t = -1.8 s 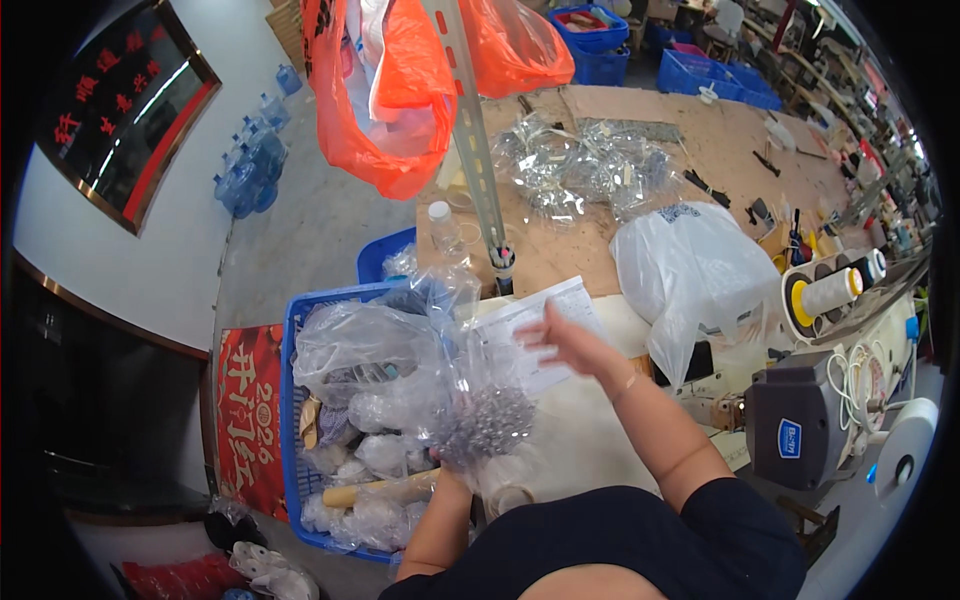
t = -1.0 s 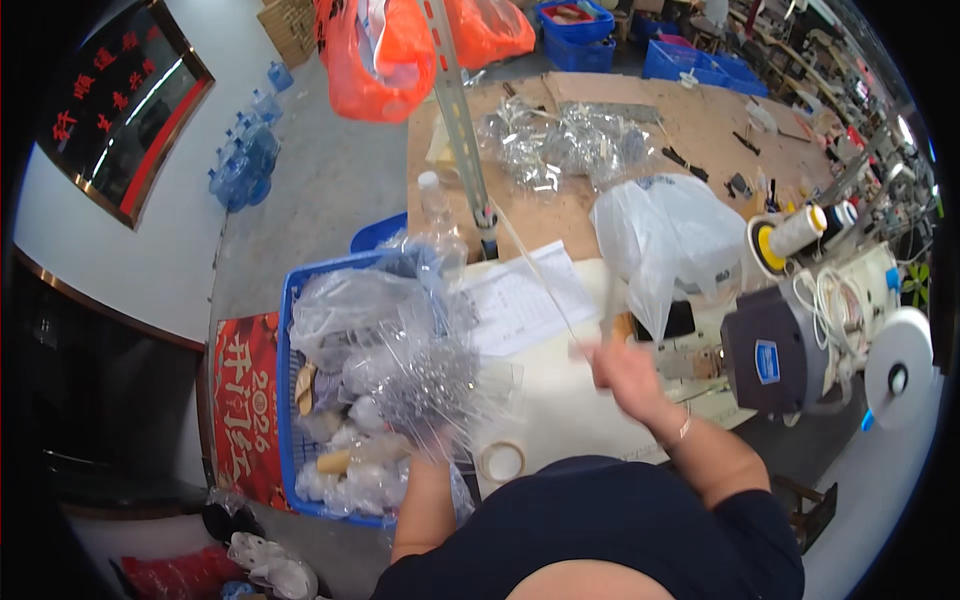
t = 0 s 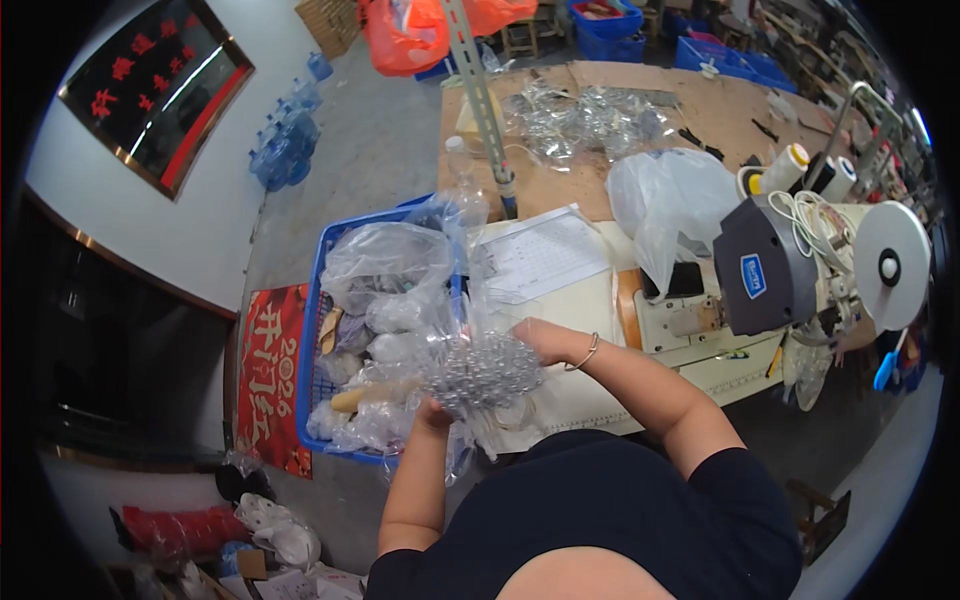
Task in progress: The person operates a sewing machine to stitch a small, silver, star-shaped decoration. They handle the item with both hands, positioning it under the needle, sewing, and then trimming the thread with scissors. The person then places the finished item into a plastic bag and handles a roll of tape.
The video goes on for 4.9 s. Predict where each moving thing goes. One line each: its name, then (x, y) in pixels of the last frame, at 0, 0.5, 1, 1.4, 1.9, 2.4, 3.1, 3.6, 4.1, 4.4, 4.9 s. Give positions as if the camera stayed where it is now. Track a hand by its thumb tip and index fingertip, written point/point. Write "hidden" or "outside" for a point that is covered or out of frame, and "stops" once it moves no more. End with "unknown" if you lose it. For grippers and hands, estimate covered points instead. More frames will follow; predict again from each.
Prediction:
bundle of clear plastic strips with silver pieces: (483, 371) (509, 375) (544, 398) (584, 395) (585, 403) (591, 398) (524, 341) (458, 372) (528, 321) (564, 360) (574, 387)
long white ribbon: (612, 285) (598, 280) (599, 419) (554, 340) (537, 352) (547, 361) (582, 358) (549, 337) (572, 358) (606, 292) (590, 302)
left hand: (432, 407)/(463, 343) (469, 383)/(495, 350) (539, 404)/(546, 381) (567, 425)/(577, 359) (558, 448)/(582, 369) (556, 447)/(592, 370) (503, 347)/(513, 325) (446, 359)/(471, 326) (532, 340)/(526, 307) (562, 376)/(562, 340) (570, 376)/(571, 372)
right hand: (519, 357)/(518, 351) (557, 363)/(559, 352) (625, 440)/(620, 435) (552, 324)/(556, 310) (542, 319)/(545, 321) (539, 326)/(547, 332) (609, 368)/(606, 365) (609, 337)/(604, 334) (592, 367)/(597, 366) (571, 363)/(574, 358) (575, 388)/(577, 384)

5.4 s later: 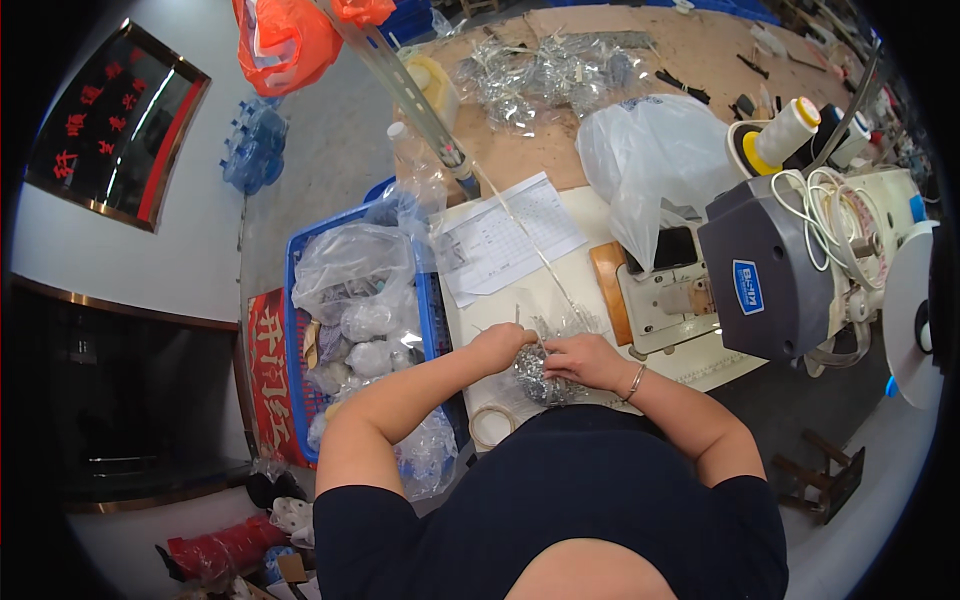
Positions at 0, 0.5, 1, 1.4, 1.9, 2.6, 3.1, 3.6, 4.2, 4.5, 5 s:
bundle of clear plastic strips with silver pieces: (546, 371) (548, 366) (555, 373) (554, 347) (557, 349) (533, 329) (530, 334) (551, 354) stops
long white ribbon: (546, 267) (541, 269) (551, 269) (555, 251) (553, 247) (530, 248) (525, 240) (525, 233) (508, 215) (529, 230) (526, 234)
left hand: (514, 346)/(534, 338) (532, 339)/(531, 341) (543, 354)/(543, 351) (551, 310)/(547, 314) (546, 299)/(549, 309) (529, 379)/(516, 356) (568, 373)/(559, 355) (550, 303)/(551, 305) (529, 304)/(534, 302) (518, 311)/(523, 303) (530, 316)/(527, 284)
right hand: (549, 378)/(557, 368) (553, 388)/(560, 383) (551, 356)/(563, 348) (550, 324)/(562, 311) (563, 309)/(568, 302) (548, 296)/(549, 295) (549, 289)/(551, 288) (540, 288)/(547, 287) (498, 265)/(507, 261) (532, 312)/(525, 307) (534, 304)/(530, 300)

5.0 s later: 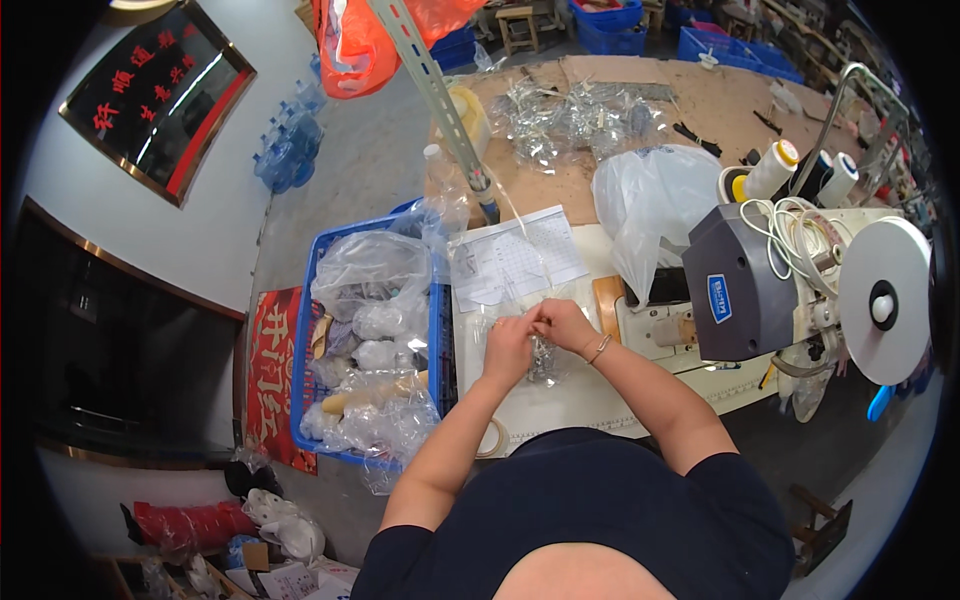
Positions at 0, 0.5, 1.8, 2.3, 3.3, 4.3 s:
long white ribbon: (535, 258) (537, 263) (537, 271) (540, 274) (557, 268) (542, 226)
left hand: (530, 333)/(530, 302) (532, 324)/(532, 318) (536, 331)/(539, 336) (542, 344)/(537, 329) (539, 338)/(536, 330) (586, 322)/(577, 319)
right hand: (535, 323)/(532, 319) (542, 323)/(539, 319) (545, 339)/(542, 333) (546, 342)/(545, 340) (571, 335)/(573, 333) (718, 383)/(718, 372)

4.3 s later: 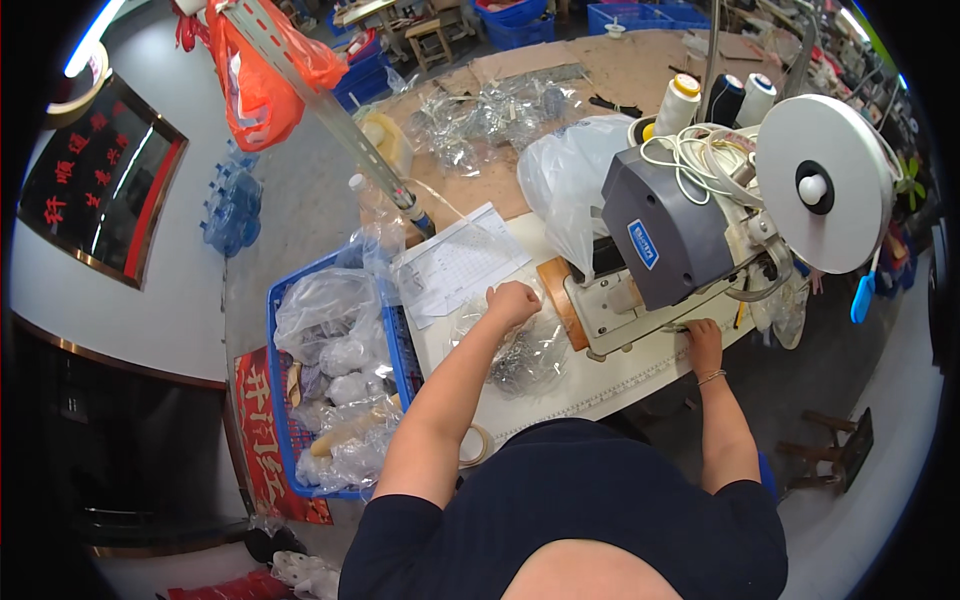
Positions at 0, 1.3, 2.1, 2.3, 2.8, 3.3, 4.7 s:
bundle of clear plastic strips with silver pieces: (519, 354) (496, 342) stops
roll of masking tape: (473, 446) (473, 446) (473, 446) (473, 446) (473, 446) (550, 440) hidden
green and blue thread snips: (682, 328) (651, 340) stops
left hand: (539, 310)/(530, 309) (487, 364)/(458, 368) (482, 377)/(477, 373) (514, 408)/(509, 403) (548, 424)/(538, 413) (544, 446)/(537, 437) (613, 400)/(608, 396)
right hand: (691, 334)/(688, 324) (573, 345)/(579, 320) (560, 354)/(562, 340) (672, 359)/(672, 355) (703, 324)/(700, 318) (648, 392)/(648, 388) (639, 376)/(642, 363)

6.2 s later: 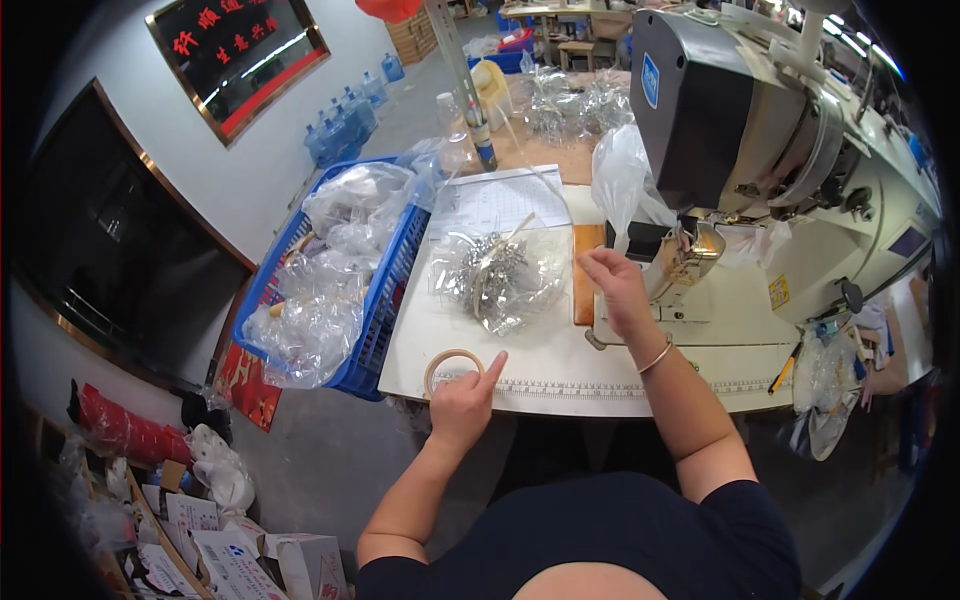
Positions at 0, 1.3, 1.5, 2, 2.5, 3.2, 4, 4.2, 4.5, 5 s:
roll of masking tape: (454, 375) (433, 350) stops
yellow pen: (785, 371) (785, 371) (785, 371) (785, 371) (781, 369) (775, 367) (565, 291) (562, 292) (563, 294) (571, 292)
small piece of masking tape: (578, 258) (521, 275) (519, 270) (516, 282) (514, 293) (520, 285) stops
left hand: (490, 379)/(500, 355) (513, 287)/(520, 281) (511, 284)/(518, 280) (521, 280)/(533, 279) (500, 272)/(507, 267) (525, 294)/(520, 278) stops
right hand: (578, 260)/(573, 257) (535, 289)/(533, 265) (540, 292)/(529, 282) (543, 310)/(534, 299) (752, 354)/(752, 337) (760, 350)/(762, 343) (536, 282)/(544, 283) stops

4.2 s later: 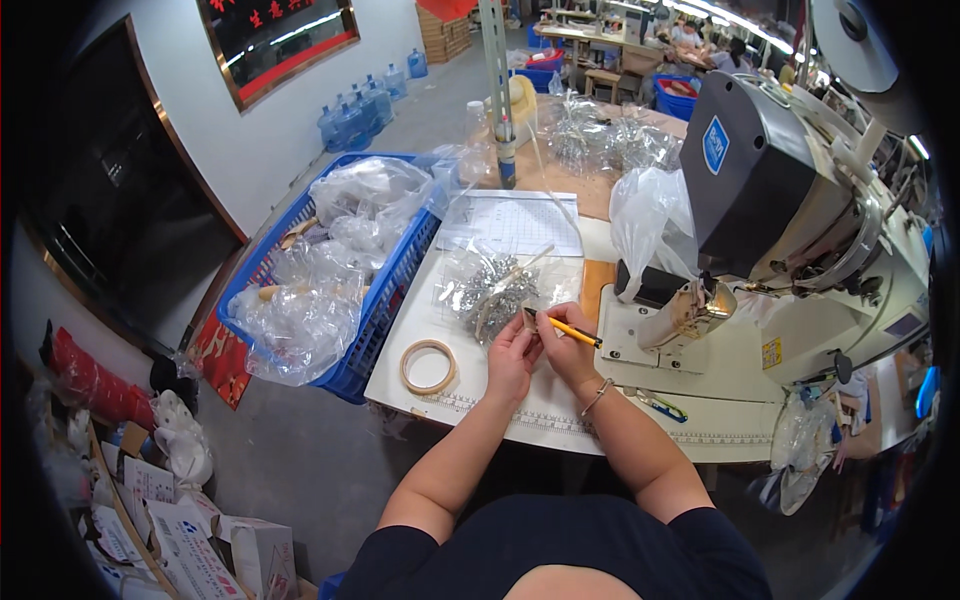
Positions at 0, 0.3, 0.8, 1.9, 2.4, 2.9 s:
yellow pen: (566, 328) (565, 330) (574, 330) (574, 332) (603, 352) (714, 407)
left hand: (528, 329)/(528, 310) (526, 329)/(527, 310) (526, 330)/(528, 309) (525, 331)/(528, 309) (523, 347)/(518, 324) (491, 324)/(489, 228)
right hand: (540, 315)/(549, 316) (541, 317)/(549, 319) (545, 318)/(550, 319) (547, 320)/(551, 322) (582, 341)/(586, 333) (721, 405)/(726, 384)

